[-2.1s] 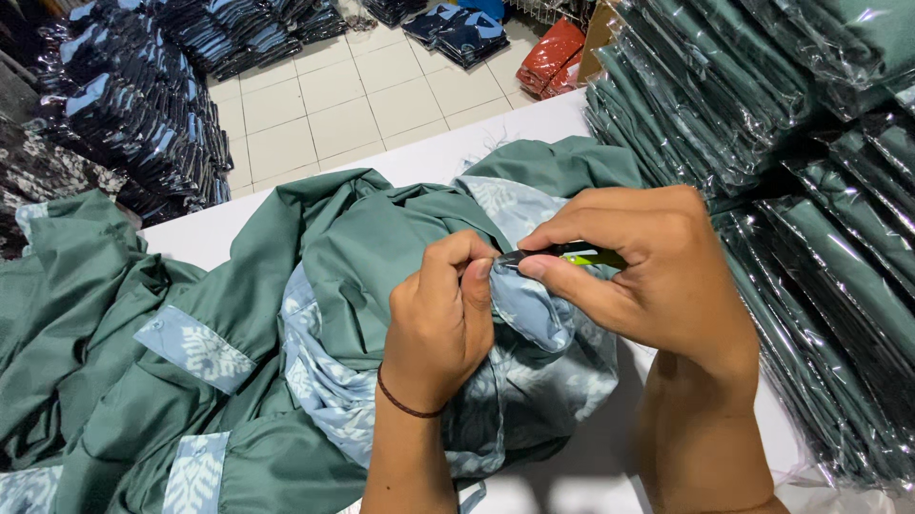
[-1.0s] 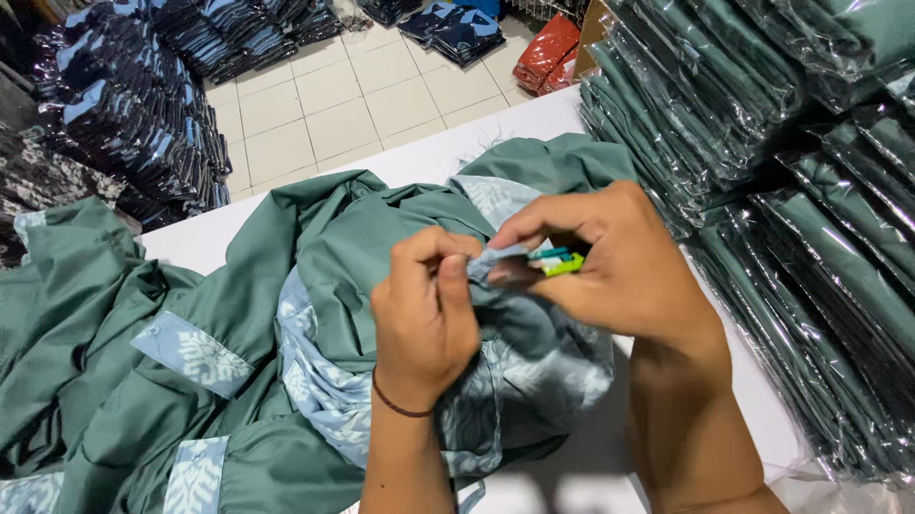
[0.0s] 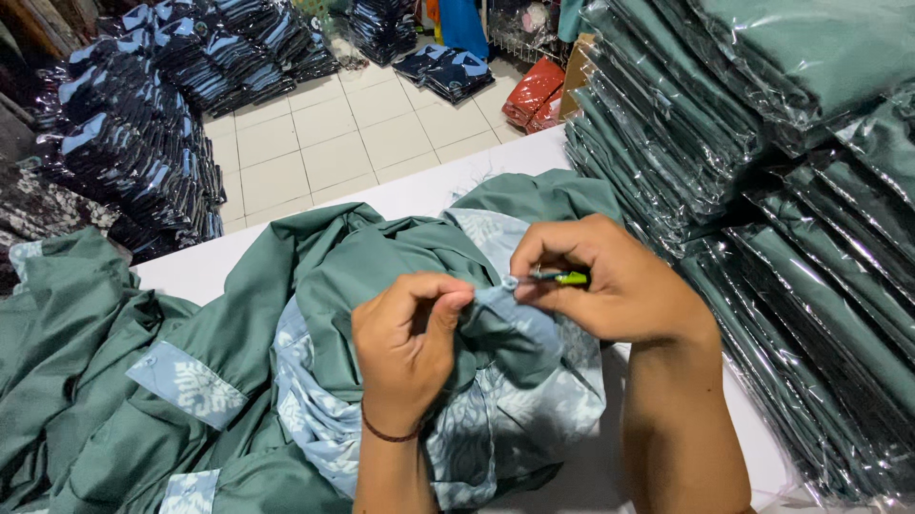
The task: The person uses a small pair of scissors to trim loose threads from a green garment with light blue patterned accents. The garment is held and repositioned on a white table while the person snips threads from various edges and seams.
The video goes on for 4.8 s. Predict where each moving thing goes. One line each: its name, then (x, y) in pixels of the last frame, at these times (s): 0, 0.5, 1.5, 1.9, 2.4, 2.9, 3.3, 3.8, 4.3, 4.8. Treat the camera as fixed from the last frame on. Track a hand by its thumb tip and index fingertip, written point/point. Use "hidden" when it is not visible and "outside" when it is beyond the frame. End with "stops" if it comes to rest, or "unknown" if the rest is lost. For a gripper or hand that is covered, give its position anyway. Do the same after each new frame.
small thread snips with lime and teal handles: (555, 278) (544, 291) (521, 263) (517, 269) (525, 278) (509, 340) (519, 278) (499, 291) (521, 273) (522, 279)
left hand: (458, 291)/(463, 293) (467, 292)/(473, 288) (437, 272)/(443, 273) (454, 281)/(458, 284) (435, 273)/(442, 284) (418, 266)/(431, 277) (428, 276)/(440, 285) (445, 277)/(457, 284) (428, 274)/(440, 279) (399, 281)/(425, 306)
right hand: (514, 299)/(522, 293) (507, 310)/(506, 285) (471, 293)/(471, 261) (469, 285)/(471, 268) (469, 296)/(484, 289) (491, 409)/(451, 337) (473, 307)/(472, 279) (464, 306)/(473, 293) (484, 295)/(489, 278) (495, 291)/(479, 279)

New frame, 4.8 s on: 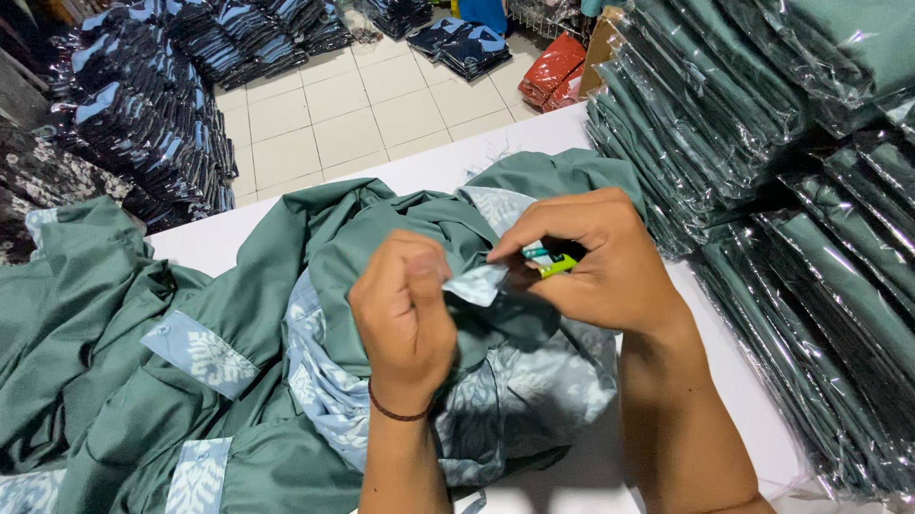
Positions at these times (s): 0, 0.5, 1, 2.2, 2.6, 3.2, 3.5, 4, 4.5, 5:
small thread snips with lime and teal handles: (543, 260) (700, 243) (768, 293) (526, 263) (493, 261) (494, 265) (510, 254) (500, 263) (501, 264) (525, 249)
green garment with light blue patterned accents: (460, 317) (488, 317) (526, 321) (452, 320) stops
left hand: (418, 256)/(442, 284) (689, 351)/(636, 366) (708, 392)/(693, 391) (456, 281)/(438, 218) (447, 272)/(430, 213) (447, 259)/(458, 256) (424, 257)/(433, 259) (437, 258)/(443, 263) (441, 258)/(447, 265) (446, 259)/(452, 263)
right hand: (514, 271)/(498, 258) (711, 258)/(659, 231) (761, 288)/(720, 275) (476, 256)/(465, 241) (503, 247)/(478, 250) (482, 233)/(467, 256) (484, 283)/(471, 227) (466, 273)/(466, 258) (468, 271)/(469, 258) (484, 277)/(482, 236)

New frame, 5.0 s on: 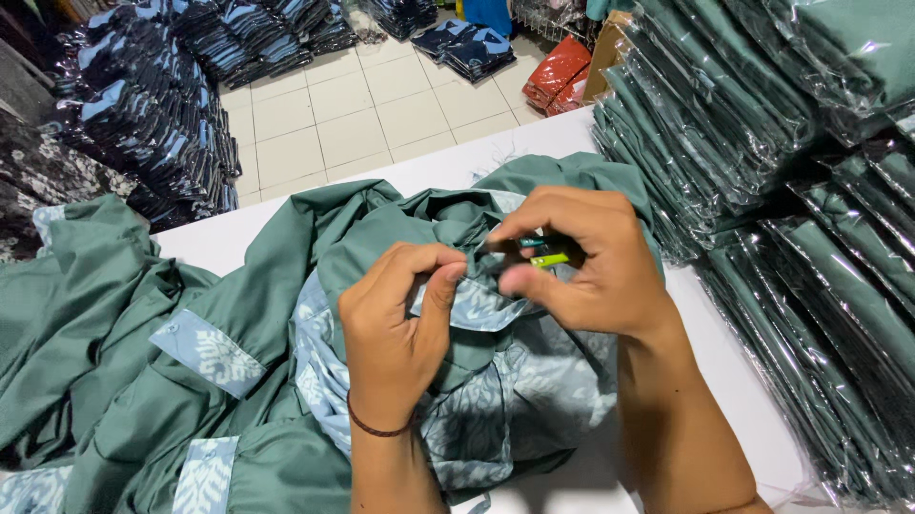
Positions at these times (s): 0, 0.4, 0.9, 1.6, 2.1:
small thread snips with lime and teal handles: (532, 253) (536, 271) (695, 241) (733, 236) (513, 257)
green garment with light blue patterned accents: (465, 320) (469, 320) (492, 312) (504, 314) (449, 328)
left hand: (453, 262)/(459, 266) (475, 270)/(485, 271) (571, 287)/(550, 284) (484, 276)/(486, 280) (370, 290)/(360, 284)
right hand: (492, 281)/(489, 239) (495, 259)/(491, 264) (702, 251)/(674, 244) (728, 250)/(653, 201) (497, 263)/(467, 249)

